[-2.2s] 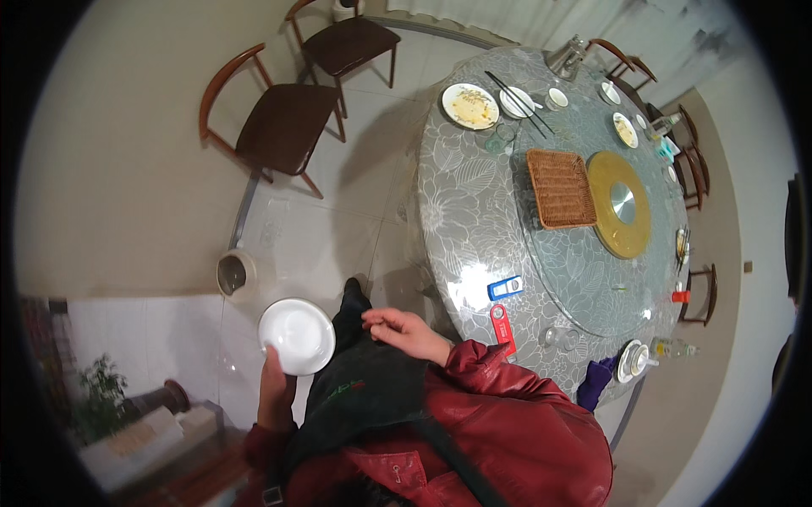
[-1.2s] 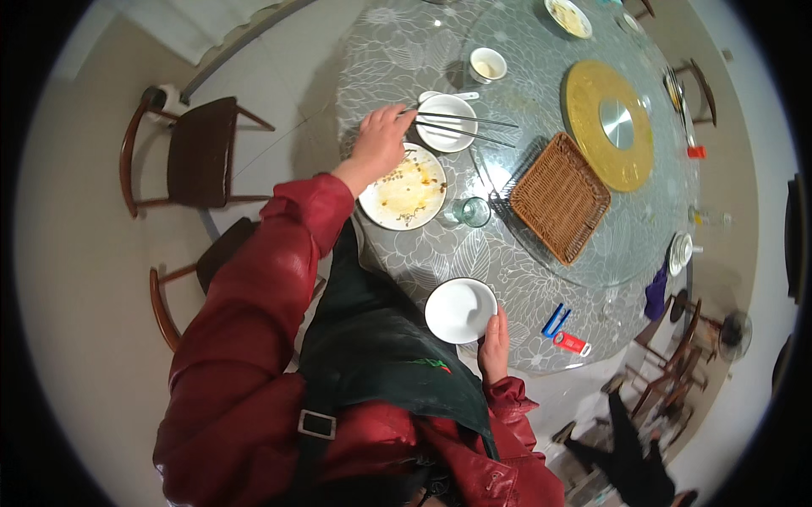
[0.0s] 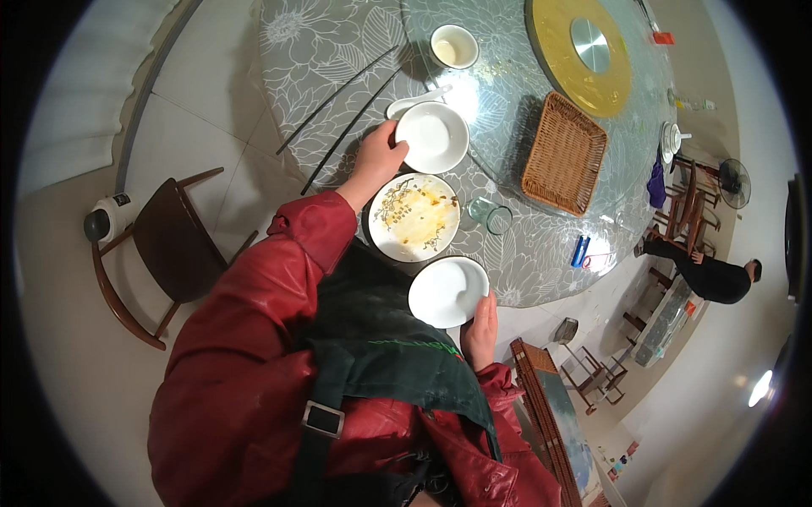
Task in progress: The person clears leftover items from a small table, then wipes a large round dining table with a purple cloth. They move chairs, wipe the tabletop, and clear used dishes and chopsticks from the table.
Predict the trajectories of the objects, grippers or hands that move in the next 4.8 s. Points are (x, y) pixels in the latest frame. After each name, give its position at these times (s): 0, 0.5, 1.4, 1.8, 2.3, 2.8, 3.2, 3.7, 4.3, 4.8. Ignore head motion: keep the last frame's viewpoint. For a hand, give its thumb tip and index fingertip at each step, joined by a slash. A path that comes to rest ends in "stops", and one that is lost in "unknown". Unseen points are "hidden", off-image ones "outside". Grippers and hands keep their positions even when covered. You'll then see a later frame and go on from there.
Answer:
white enamel bowl with dark rim: (449, 292) (466, 300) (496, 322) (516, 339) (518, 409) (492, 441) (478, 472) (444, 490) (439, 501) outside
small white ceramic bowl: (431, 137) (426, 141) (411, 229) (411, 229) hidden hidden hidden hidden hidden hidden
left hand: (405, 144)/(401, 130) (390, 143)/(387, 126) (345, 188)/(344, 162) (471, 284)/(483, 271) (552, 363)/(557, 364) (533, 436)/(531, 438) (504, 463)/(501, 465) (467, 496)/(464, 498) (460, 505)/(460, 506) (461, 505)/(462, 506)
right hand: (483, 298)/(477, 281) (499, 310)/(491, 289) (516, 339)/(509, 322) (530, 353)/(523, 336) (510, 422)/(513, 412) (482, 448)/(486, 443) (468, 478)/(469, 473) (438, 495)/(436, 491) (433, 505)/(433, 502) outside

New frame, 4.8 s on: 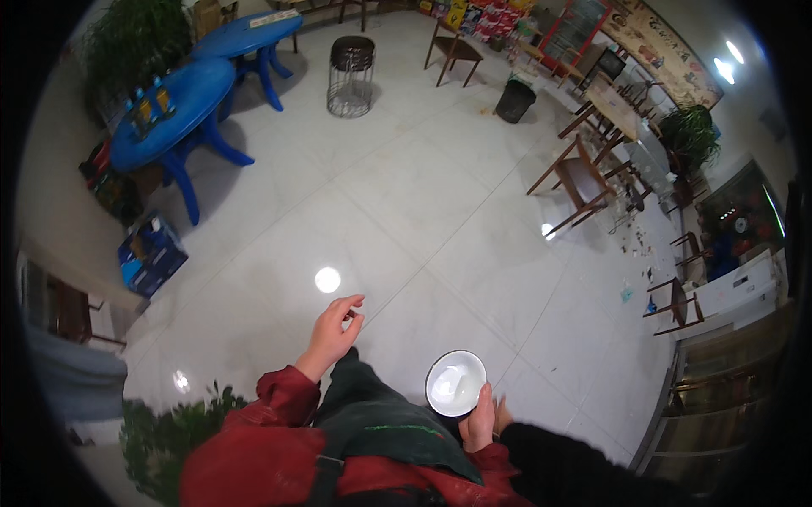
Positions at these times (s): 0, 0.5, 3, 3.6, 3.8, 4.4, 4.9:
white enamel bowl with dark rim: (455, 383) (454, 149) outside outside outside outside outside
left hand: (358, 320)/(359, 300) (373, 158)/(374, 151) outside outside stops
right hand: (485, 386)/(468, 373) (478, 191)/(464, 188) outside outside outside outside outside

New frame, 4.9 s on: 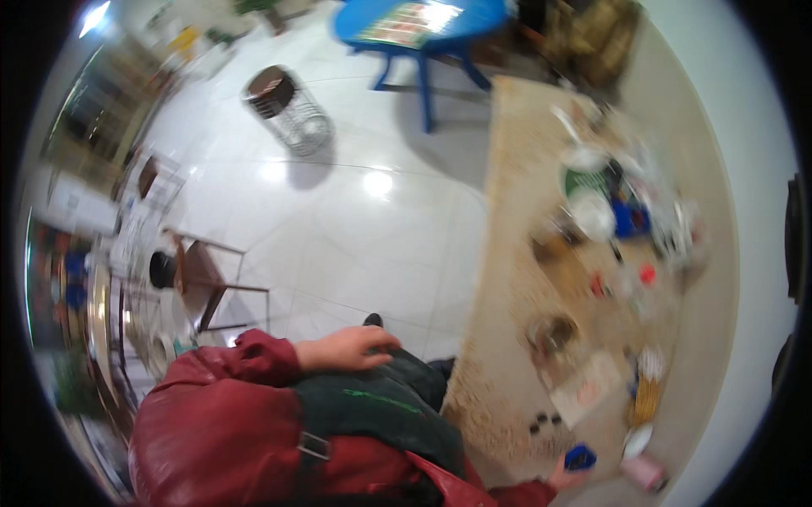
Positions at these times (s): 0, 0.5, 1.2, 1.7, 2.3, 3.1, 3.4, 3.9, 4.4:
blue ashtray: (580, 458) (326, 248) (147, 356) (142, 404) (121, 376) (171, 388) (222, 420) (423, 473) (509, 466)
left hand: (386, 361)/(398, 345) (250, 285)/(258, 274) (162, 366)/(165, 359) (156, 416)/(160, 412) (175, 448)/(179, 447) (170, 421)/(172, 419) (174, 391)/(178, 388) (206, 375)/(209, 370) (219, 293)/(223, 287)
right hand: (564, 455)/(593, 463) (353, 285)/(355, 223) (152, 341)/(154, 337) (144, 387)/(147, 390) (128, 372)/(127, 372) (174, 389)/(177, 386) (229, 427)/(239, 426) (426, 482)/(429, 477) (471, 429)/(475, 425)

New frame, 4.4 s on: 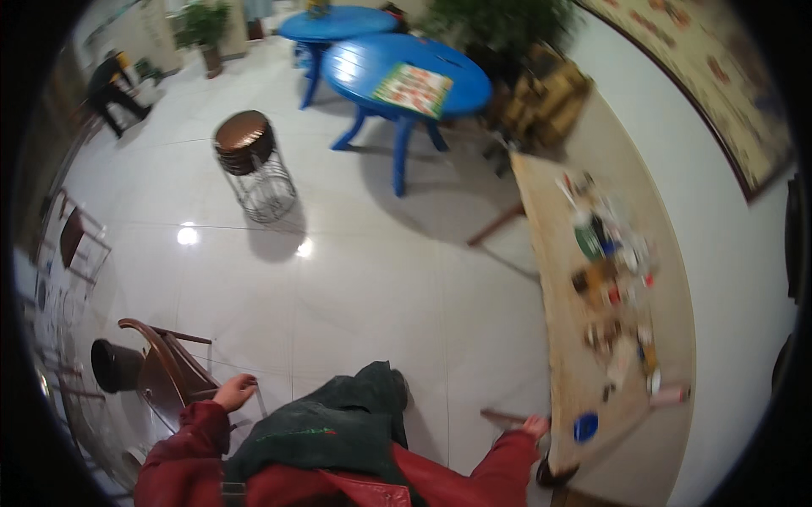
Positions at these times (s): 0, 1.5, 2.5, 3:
left hand: (254, 389)/(252, 380) (130, 179)/(131, 184) (133, 97)/(133, 101) (141, 70)/(141, 73)
right hand: (543, 420)/(540, 419) (169, 97)/(169, 99) (172, 69)/(173, 71) (160, 49)/(160, 51)

